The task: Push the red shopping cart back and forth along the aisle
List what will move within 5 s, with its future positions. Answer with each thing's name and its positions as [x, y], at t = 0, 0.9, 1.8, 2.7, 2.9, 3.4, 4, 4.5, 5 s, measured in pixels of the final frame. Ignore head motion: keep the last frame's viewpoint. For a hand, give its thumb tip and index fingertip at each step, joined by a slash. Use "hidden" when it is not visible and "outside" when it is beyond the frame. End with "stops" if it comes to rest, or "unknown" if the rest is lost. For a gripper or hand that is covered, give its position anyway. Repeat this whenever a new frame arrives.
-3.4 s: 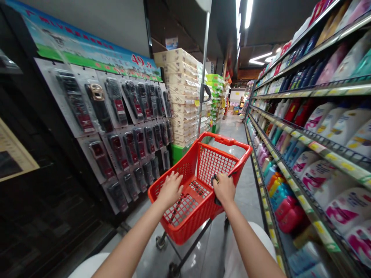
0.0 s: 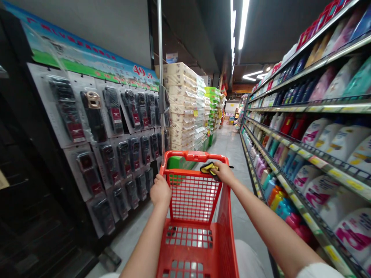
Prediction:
red shopping cart: [194, 220] [192, 212] stops
gray and yellow cleaning cloth: [210, 168] [199, 148] [168, 158] [179, 153] [178, 151] [174, 152] [180, 154] [202, 155] [220, 159]
left hand: [162, 179]/[161, 179] [160, 183]/[161, 182] [160, 185]/[162, 182] [159, 186]/[161, 183] [159, 186]/[161, 183] [158, 188]/[160, 183] [161, 186]/[163, 182] [161, 183]/[162, 181] [163, 181]/[162, 182]
right hand: [213, 167]/[213, 168] [198, 149]/[195, 146] [170, 163]/[163, 158] [184, 158]/[180, 152] [169, 159]/[168, 151] [172, 158]/[166, 152] [184, 160]/[177, 155] [208, 162]/[201, 154] [222, 157]/[222, 159]

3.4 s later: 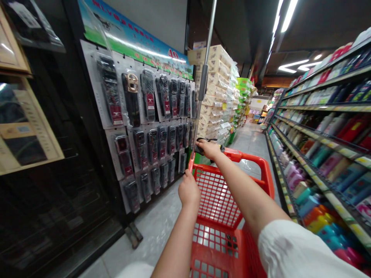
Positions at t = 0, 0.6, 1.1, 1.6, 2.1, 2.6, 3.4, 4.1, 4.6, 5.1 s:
gray and yellow cleaning cloth: [203, 144] [211, 148] [236, 152] [258, 159] [265, 182] [243, 173] [197, 162] [273, 155] [237, 146] [202, 144]
left hand: [188, 180]/[189, 176] [190, 179]/[191, 175] [191, 176]/[191, 174] [193, 174]/[191, 174] [193, 175]/[191, 174] [190, 176]/[189, 174] [187, 175]/[186, 173] [193, 175]/[193, 174] [193, 176]/[193, 174] [193, 179]/[192, 175]
right hand: [200, 150]/[194, 143] [216, 155]/[207, 148] [243, 161]/[234, 151] [263, 158]/[261, 160] [266, 199]/[265, 185] [246, 178]/[243, 172] [200, 166]/[197, 163] [273, 159]/[272, 155] [240, 148]/[238, 148] [205, 148]/[201, 147]

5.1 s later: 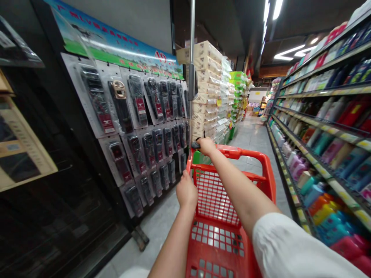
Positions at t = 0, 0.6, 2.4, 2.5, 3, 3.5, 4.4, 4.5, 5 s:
red shopping cart: [225, 216] [223, 217] [225, 217] [226, 217] [225, 219] [226, 224] [218, 219] [218, 218] [223, 207]
gray and yellow cleaning cloth: [197, 144] [195, 152] [231, 147] [241, 148] [259, 163] [251, 165] [189, 164] [191, 166] [197, 65]
left hand: [188, 180]/[188, 176] [187, 180]/[188, 176] [188, 178]/[188, 175] [188, 177]/[188, 175] [189, 176]/[188, 175] [187, 179]/[187, 177] [180, 179]/[181, 177] [180, 180]/[181, 177] [185, 181]/[186, 176]
right hand: [200, 148]/[197, 147] [196, 161]/[190, 156] [238, 155]/[228, 149] [247, 156]/[238, 149] [264, 168]/[263, 165] [251, 173]/[249, 171] [191, 170]/[187, 168] [191, 167]/[185, 163] [191, 69]/[197, 58]

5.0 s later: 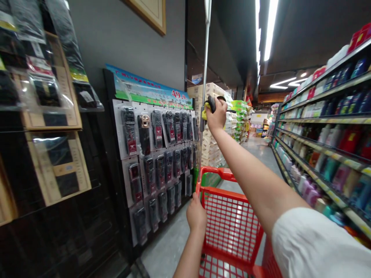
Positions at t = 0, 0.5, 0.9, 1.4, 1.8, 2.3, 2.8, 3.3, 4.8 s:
red shopping cart: [235, 232] [233, 233] [235, 236] [236, 240] [237, 242] [238, 249] [237, 251] [234, 255] outside
gray and yellow cleaning cloth: [210, 107] [204, 119] [205, 129] [200, 144] [201, 160] [205, 175] [201, 185] [201, 199] outside
left hand: [197, 202]/[198, 197] [199, 200]/[200, 197] [199, 201]/[199, 197] [200, 202]/[200, 198] [199, 202]/[200, 199] [200, 201]/[200, 198] [188, 195]/[198, 195] [184, 199]/[197, 197] [180, 208]/[199, 210]
right hand: [205, 109]/[209, 101] [202, 126]/[207, 115] [203, 139]/[204, 130] [203, 150]/[204, 143] [202, 167]/[202, 161] [210, 182]/[205, 175] [206, 193]/[196, 184] [208, 208]/[195, 200] outside

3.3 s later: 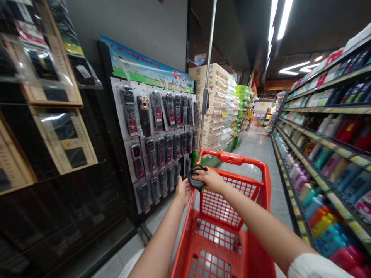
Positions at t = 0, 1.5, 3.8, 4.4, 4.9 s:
red shopping cart: [221, 220] [227, 247] [214, 239] [216, 242] [216, 242]
gray and yellow cleaning cloth: [197, 177] [189, 237] [192, 184] [191, 204] [192, 204]
left hand: [181, 176]/[193, 176] [177, 183]/[194, 186] [185, 179]/[192, 180] stops
right hand: [202, 184]/[191, 178] [196, 252]/[178, 238] [191, 182]/[190, 179] [188, 207]/[186, 199] [188, 212]/[187, 200]

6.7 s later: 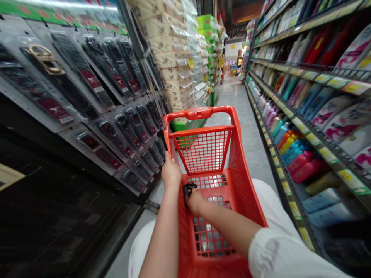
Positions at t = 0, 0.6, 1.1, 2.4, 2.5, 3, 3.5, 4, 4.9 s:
red shopping cart: [210, 193] [209, 188] [208, 186] [205, 181] [205, 181] [204, 180] [203, 182] stops
gray and yellow cleaning cloth: [185, 176] [188, 176] [210, 161] [185, 139] [180, 140] [187, 166] [210, 144] [205, 161] [186, 171]
left hand: [174, 160]/[170, 152] [176, 162]/[168, 148] [173, 162]/[168, 148] [171, 160]/[165, 145] [171, 160]/[165, 145] [170, 160]/[164, 146] [170, 158]/[163, 145] [169, 159]/[162, 146] [166, 161]/[159, 148]

